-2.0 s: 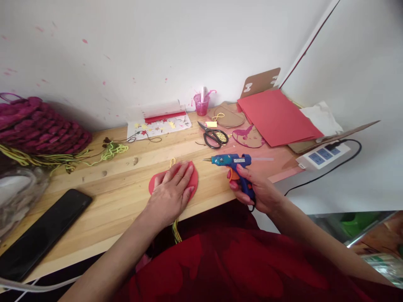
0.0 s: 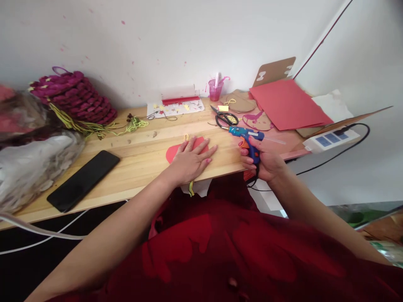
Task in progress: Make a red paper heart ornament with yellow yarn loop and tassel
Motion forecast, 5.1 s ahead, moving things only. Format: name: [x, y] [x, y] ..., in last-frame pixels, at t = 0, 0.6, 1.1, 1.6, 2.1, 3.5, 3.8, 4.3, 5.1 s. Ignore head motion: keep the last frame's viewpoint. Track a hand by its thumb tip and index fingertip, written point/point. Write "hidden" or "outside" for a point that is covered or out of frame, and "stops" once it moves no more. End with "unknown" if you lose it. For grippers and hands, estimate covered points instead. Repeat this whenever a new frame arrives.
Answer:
blue hot glue gun: [248, 135] [247, 134] [248, 135] [249, 135] [248, 135] [222, 136] [227, 135] [227, 127] [221, 143]
red paper heart ornament with yellow yarn: [188, 153] [187, 154] [187, 155] [187, 155] [187, 153] [187, 159] [189, 159] [190, 157] [186, 162]
left hand: [211, 160]/[216, 147] [209, 167]/[215, 155] [173, 144]/[172, 153] [204, 154]/[203, 140] [211, 167]/[217, 153] [186, 166]/[185, 151] [186, 164]/[188, 154] [187, 161]/[190, 148] [176, 155]/[184, 153]
right hand: [246, 136]/[245, 145] [245, 136]/[244, 146] [245, 136]/[244, 146] [248, 138]/[243, 147] [249, 138]/[244, 147] [224, 138]/[215, 142] [226, 139]/[218, 145] [225, 129]/[214, 132] [225, 142]/[215, 159]

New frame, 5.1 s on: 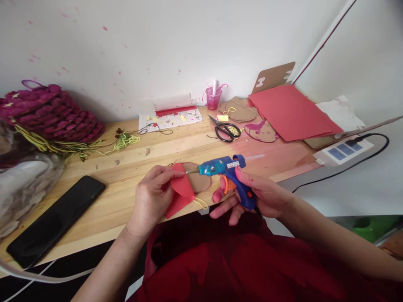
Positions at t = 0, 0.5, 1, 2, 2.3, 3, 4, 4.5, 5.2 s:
blue hot glue gun: [227, 167] [213, 158] [207, 155] [205, 156] [207, 155] [213, 164] [224, 182] [244, 172] [248, 161]
left hand: [173, 178]/[182, 175] [178, 181]/[182, 178] [174, 182]/[184, 177] [173, 183]/[184, 176] [174, 182]/[184, 176] [171, 180]/[182, 175] [178, 181]/[185, 168] [188, 181]/[192, 166] [190, 184]/[191, 166]
right hand: [232, 167]/[221, 186] [212, 166]/[219, 178] [205, 164]/[214, 173] [204, 165]/[214, 172] [206, 165]/[219, 172] [213, 174]/[227, 181] [224, 193]/[234, 199] [243, 178]/[243, 196] [252, 164]/[245, 178]

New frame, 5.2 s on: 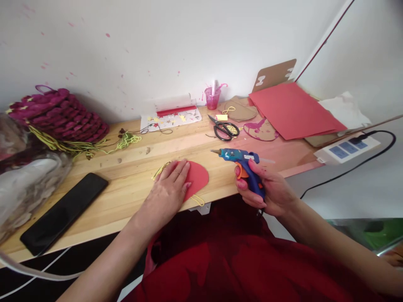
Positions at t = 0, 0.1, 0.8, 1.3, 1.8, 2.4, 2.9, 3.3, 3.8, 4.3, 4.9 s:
blue hot glue gun: [243, 159] [243, 158] [243, 160] [243, 157] [239, 155] [227, 149] [225, 146] [224, 145] [220, 146] [222, 151] [212, 155]
left hand: [187, 182]/[189, 165] [187, 181]/[189, 165] [196, 194]/[194, 169] [206, 220]/[202, 176] [194, 192]/[190, 167] [188, 193]/[194, 172] [191, 188]/[189, 165] [192, 188]/[190, 164] [183, 182]/[191, 175] [179, 176]/[189, 175] [179, 179]/[187, 177]
right hand: [247, 162]/[240, 176] [246, 161]/[240, 175] [246, 162]/[240, 177] [244, 161]/[238, 175] [240, 158]/[236, 172] [227, 150]/[219, 159] [224, 149]/[216, 156] [226, 147]/[215, 157] [222, 147]/[211, 159] [220, 153]/[216, 168] [211, 164]/[220, 173]

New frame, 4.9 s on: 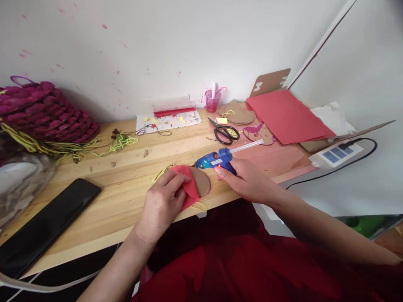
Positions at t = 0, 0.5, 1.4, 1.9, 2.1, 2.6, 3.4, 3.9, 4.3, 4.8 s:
blue hot glue gun: [216, 159] [215, 160] [226, 173] [229, 182] [230, 185] [237, 187] [249, 166] [249, 167] [238, 161] [232, 158]
left hand: [182, 184]/[190, 182] [182, 184]/[191, 181] [181, 184]/[190, 180] [181, 184]/[190, 179] [183, 184]/[191, 178] [188, 185]/[193, 168] [196, 192]/[199, 173] [200, 207]/[210, 184] [198, 205]/[206, 182] [200, 209]/[209, 189]
right hand: [216, 168]/[224, 178] [216, 169]/[228, 178] [227, 183]/[234, 190] [232, 192]/[244, 200] [231, 196]/[244, 203] [239, 198]/[247, 208] [254, 170]/[246, 184] [252, 170]/[243, 185] [237, 164]/[229, 168] [231, 162]/[221, 163]

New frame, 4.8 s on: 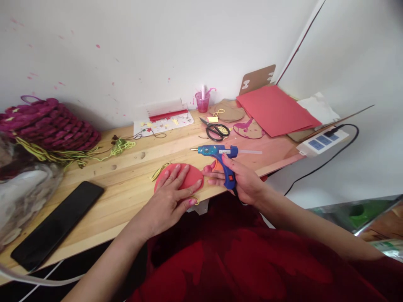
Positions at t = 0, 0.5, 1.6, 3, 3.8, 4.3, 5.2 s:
blue hot glue gun: [220, 153] [220, 154] [220, 155] [218, 162] [226, 170] [226, 176] [223, 179]
left hand: [194, 201]/[202, 183] [195, 205]/[203, 186] [184, 175]/[190, 175] stops
right hand: [219, 156]/[211, 158] [219, 157]/[211, 160] [217, 162]/[222, 174] [219, 170]/[228, 176] [226, 179]/[239, 185] [226, 185]/[239, 192] [223, 188]/[234, 194]

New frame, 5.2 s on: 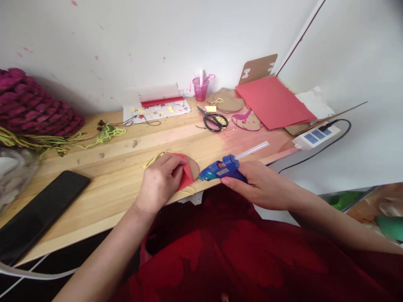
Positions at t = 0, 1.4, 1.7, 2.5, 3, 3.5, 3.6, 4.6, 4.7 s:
blue hot glue gun: [222, 169] [239, 148] [236, 146] [244, 141] [263, 124] [251, 129] [251, 129] [255, 131] [255, 131]
left hand: [179, 165]/[187, 165] [191, 183]/[197, 164] [194, 185]/[198, 165] [196, 201]/[202, 171] [198, 201]/[200, 166] [195, 197]/[200, 167] [195, 197]/[200, 167] [168, 186]/[165, 160] [170, 190]/[171, 166]
right hand: [223, 178]/[233, 184] [242, 152]/[234, 168] [239, 150]/[231, 165] [243, 146]/[237, 154] [264, 135]/[255, 134] [261, 133]/[251, 124] [261, 133]/[251, 124] [182, 185]/[174, 159] [156, 202]/[157, 162]

